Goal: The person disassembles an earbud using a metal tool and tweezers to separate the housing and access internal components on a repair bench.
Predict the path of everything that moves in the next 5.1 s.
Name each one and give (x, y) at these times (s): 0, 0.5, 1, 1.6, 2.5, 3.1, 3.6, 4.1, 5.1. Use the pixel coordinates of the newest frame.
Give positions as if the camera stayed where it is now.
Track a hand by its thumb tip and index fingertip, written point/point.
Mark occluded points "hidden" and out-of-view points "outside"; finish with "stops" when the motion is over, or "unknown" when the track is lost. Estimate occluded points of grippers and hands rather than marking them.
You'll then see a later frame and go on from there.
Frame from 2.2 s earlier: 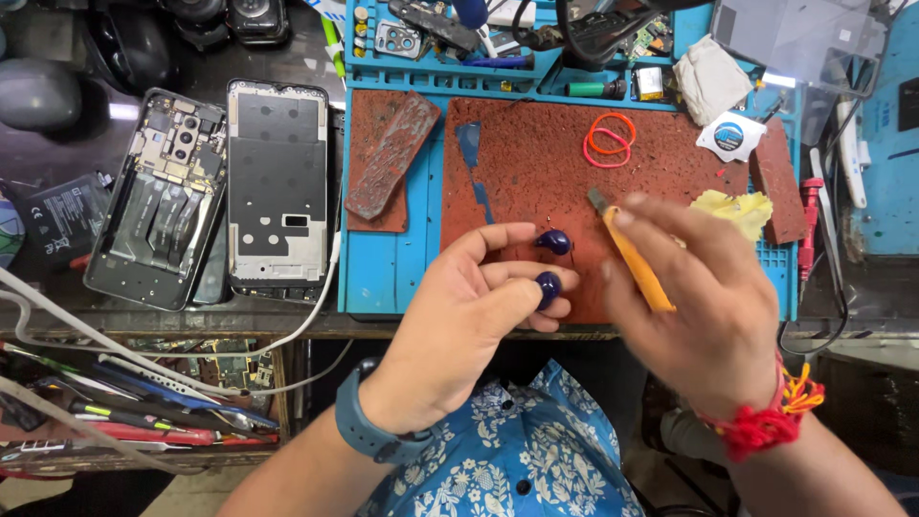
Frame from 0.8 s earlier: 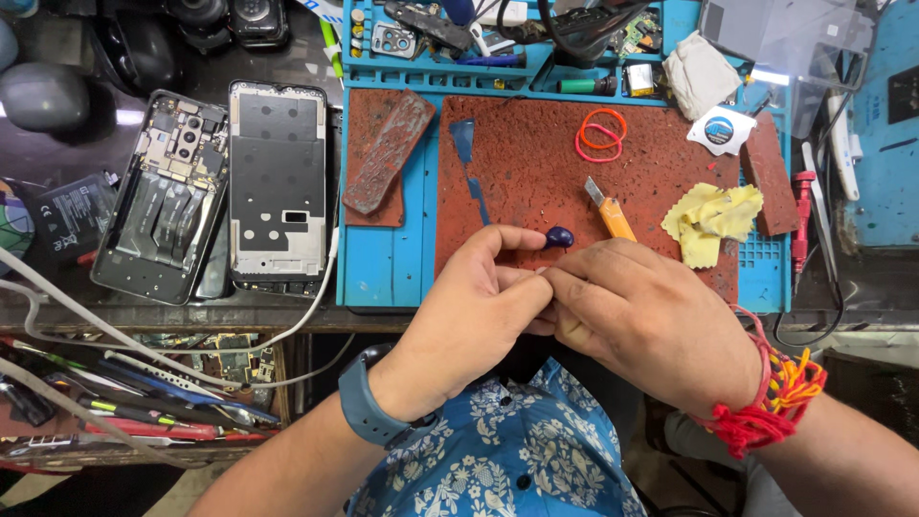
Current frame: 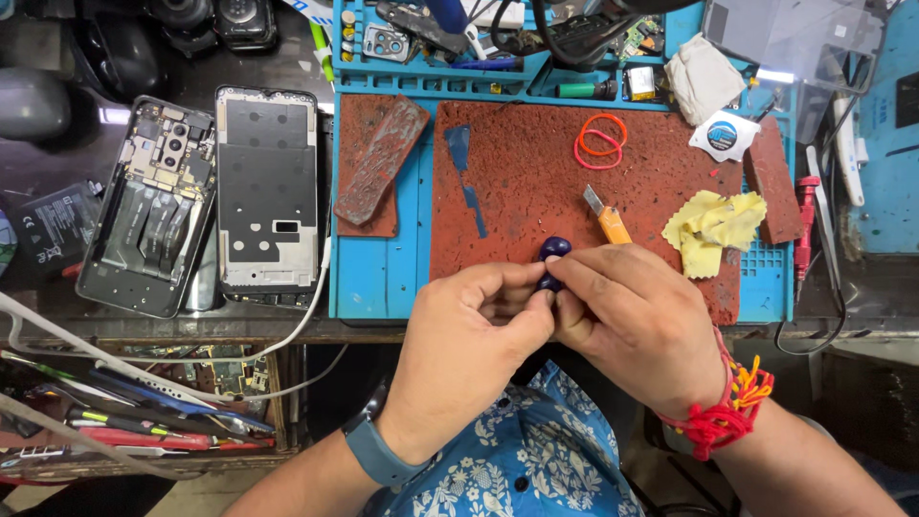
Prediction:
dark blue earbud body: (547, 283) (551, 281) (552, 288) (557, 291) (560, 289) (556, 280) (559, 285) (562, 290) (565, 297)
round dark blue earbud cap: hidden hidden hidden hidden hidden (610, 263) (658, 195) stops
left hand: (547, 300)/(551, 276) (547, 297)/(551, 273) (543, 305)/(549, 271) (549, 312)/(549, 276) (553, 309)/(552, 271) (543, 293)/(553, 262) (537, 285)/(555, 266) (563, 314)/(561, 279) (560, 317)/(560, 279)
right hand: (559, 289)/(557, 262) (569, 296)/(560, 255) (578, 304)/(575, 273) (575, 305)/(565, 269) (583, 296)/(573, 268) (628, 271)/(618, 247) (660, 209)/(669, 176) (581, 304)/(577, 266) (581, 301)/(576, 275)

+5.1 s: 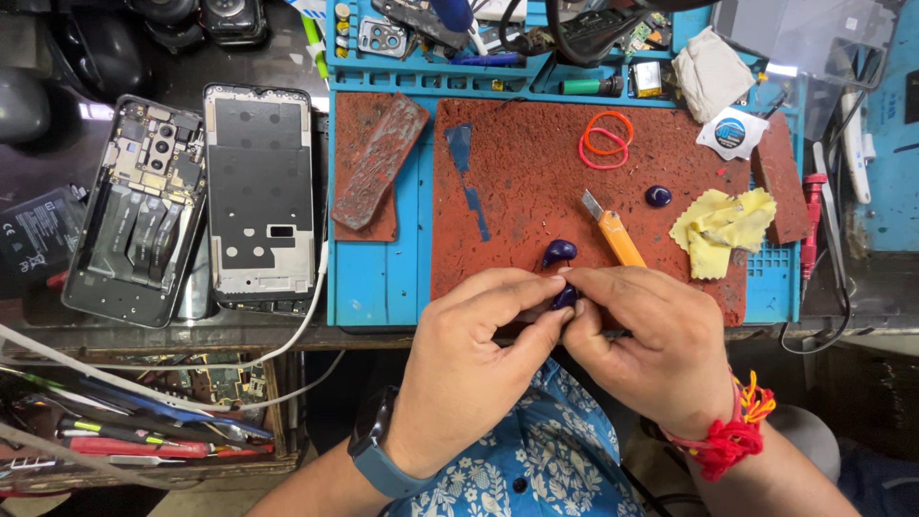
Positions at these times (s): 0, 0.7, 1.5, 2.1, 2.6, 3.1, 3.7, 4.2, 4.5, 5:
dark blue earbud body: (564, 297) (557, 298) (558, 313) (562, 313) (563, 316) (563, 317) (552, 313) (550, 319) (549, 322) (545, 329)
left hand: (559, 318)/(558, 279) (548, 311)/(560, 290) (544, 320)/(562, 299) (554, 336)/(556, 296) (559, 339)/(555, 302) (560, 339)/(556, 303) (533, 316)/(556, 298) (532, 322)/(559, 303) (530, 323)/(561, 305) (525, 334)/(554, 310)
right hand: (580, 300)/(575, 274) (588, 321)/(576, 278) (586, 339)/(578, 295) (580, 323)/(579, 291) (580, 317)/(577, 293) (580, 320)/(576, 293) (561, 339)/(571, 291) (557, 339)/(570, 301) (555, 341)/(572, 302) (555, 345)/(575, 310)

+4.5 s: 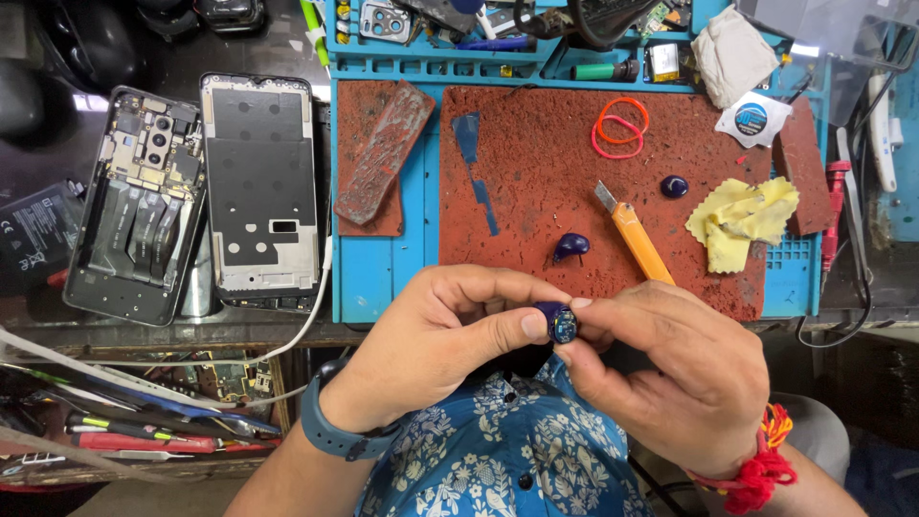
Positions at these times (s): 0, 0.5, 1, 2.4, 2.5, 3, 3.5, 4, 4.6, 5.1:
dark blue earbud body: (557, 322) (553, 330) (549, 339) (553, 334) (556, 332) (561, 315) (559, 311) stops
left hand: (537, 323)/(569, 303) (531, 335)/(562, 309) (530, 343)/(552, 323) (543, 351)/(543, 324) (549, 353)/(550, 322) (561, 342)/(564, 296) (559, 334)/(558, 298) stops
right hand: (563, 341)/(582, 302) (563, 346)/(586, 312) (567, 342)/(586, 316) (585, 353)/(576, 304) (584, 352)/(578, 303) (580, 326)/(584, 291) (575, 309)/(579, 283) (572, 307)/(582, 287) (572, 305)/(575, 285) (574, 317)/(573, 281)

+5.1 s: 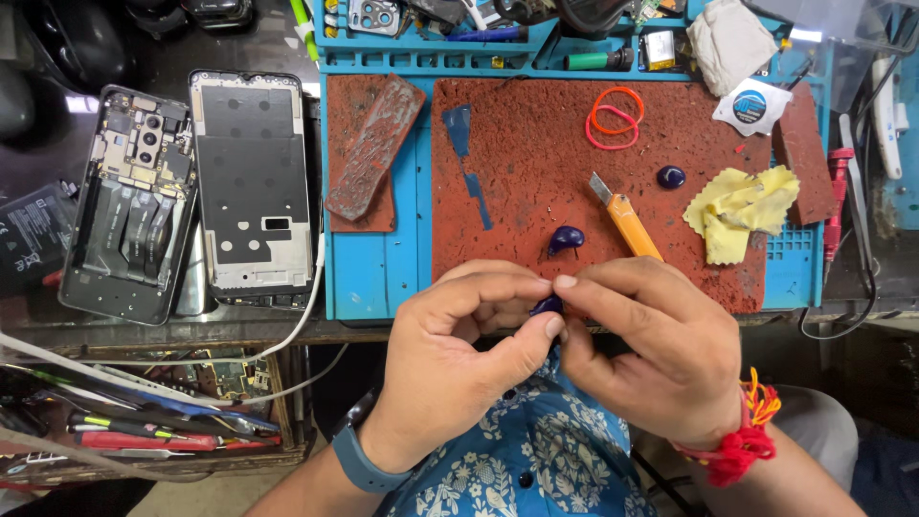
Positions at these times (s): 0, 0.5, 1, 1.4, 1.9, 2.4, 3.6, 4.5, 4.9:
dark blue earbud body: (547, 306) (550, 309) (550, 315) (554, 314) (557, 312) (554, 310) (535, 274) (543, 284) (543, 291)
metal tweezers: (857, 197) (857, 197) (857, 197) (857, 197) (857, 197) (857, 197) (852, 208) (844, 401) (742, 364)
left hand: (548, 328)/(546, 291) (545, 325)/(550, 289) (532, 312)/(555, 295) (535, 305)/(557, 288) (535, 305)/(558, 288) (532, 293)/(559, 292) (516, 281)/(534, 252) (524, 292)/(539, 260) (524, 299)/(540, 267)
right hand: (568, 315)/(565, 278) (583, 325)/(577, 288) (599, 327)/(578, 297) (591, 336)/(573, 297) (591, 316)/(579, 284) (592, 321)/(584, 289) (849, 225)/(876, 204) (755, 399)/(809, 373) (636, 346)/(662, 324)

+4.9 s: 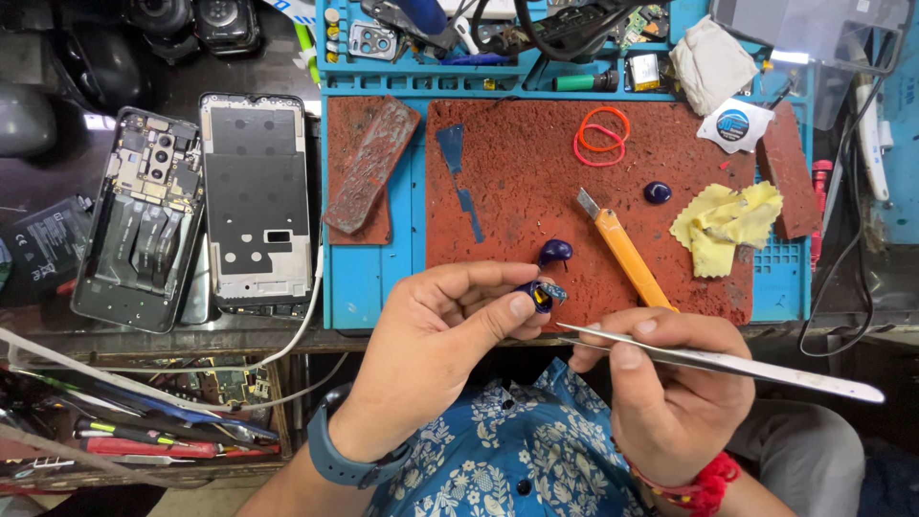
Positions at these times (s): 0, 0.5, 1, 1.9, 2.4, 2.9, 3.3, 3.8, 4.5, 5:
metal tweezers: (725, 363) (710, 351) (684, 394) (675, 406) (688, 375) (711, 355) (642, 421) (608, 420) (691, 390) (649, 411)
right hand: (629, 350)/(653, 328) (611, 335)/(630, 314) (593, 340)/(629, 330) (576, 341)/(614, 332) (597, 331)/(628, 316) (597, 330)/(621, 317) (560, 344)/(593, 338) (546, 345)/(580, 343) (585, 329)/(613, 320) (566, 335)/(591, 333)

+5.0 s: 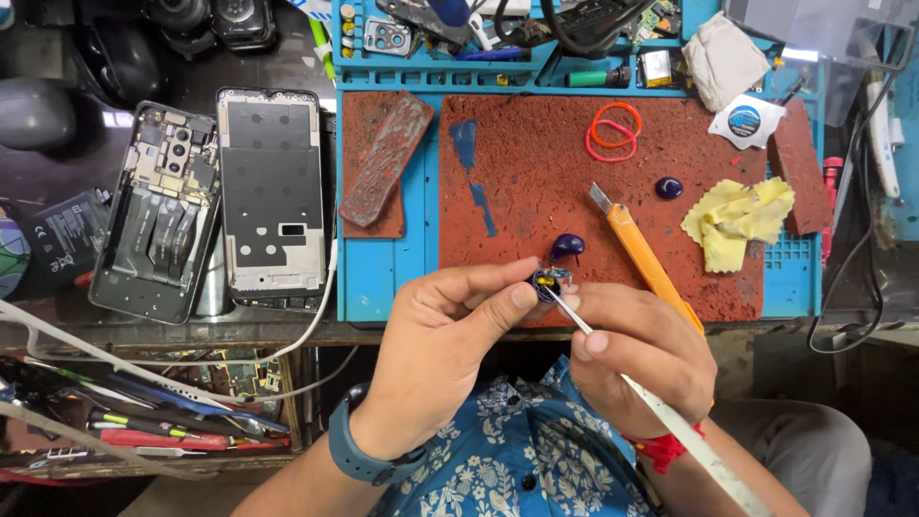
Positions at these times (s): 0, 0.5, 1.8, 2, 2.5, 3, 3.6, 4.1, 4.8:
dark blue earbud body: (547, 284) (548, 287) (555, 287) (556, 287) (552, 282) (556, 283) (556, 288) (544, 290) (546, 304)
metal tweezers: (661, 406) (713, 368) (674, 395) (684, 386) (720, 372) (674, 302) (651, 318) (632, 279) (658, 303)
left hand: (523, 297)/(537, 267) (525, 299)/(539, 267) (538, 305)/(543, 269) (538, 305)/(543, 269) (542, 302)/(543, 265) (542, 308)/(546, 272) (545, 314)/(546, 280) (542, 319)/(550, 293) (544, 323)/(545, 290)
right hand: (574, 332)/(600, 330) (612, 324)/(632, 316) (588, 325)/(619, 319) (596, 325)/(622, 317) (629, 322)/(651, 313) (593, 303)/(599, 289) (576, 302)/(583, 286) (594, 302)/(574, 307) (590, 311)/(581, 299)

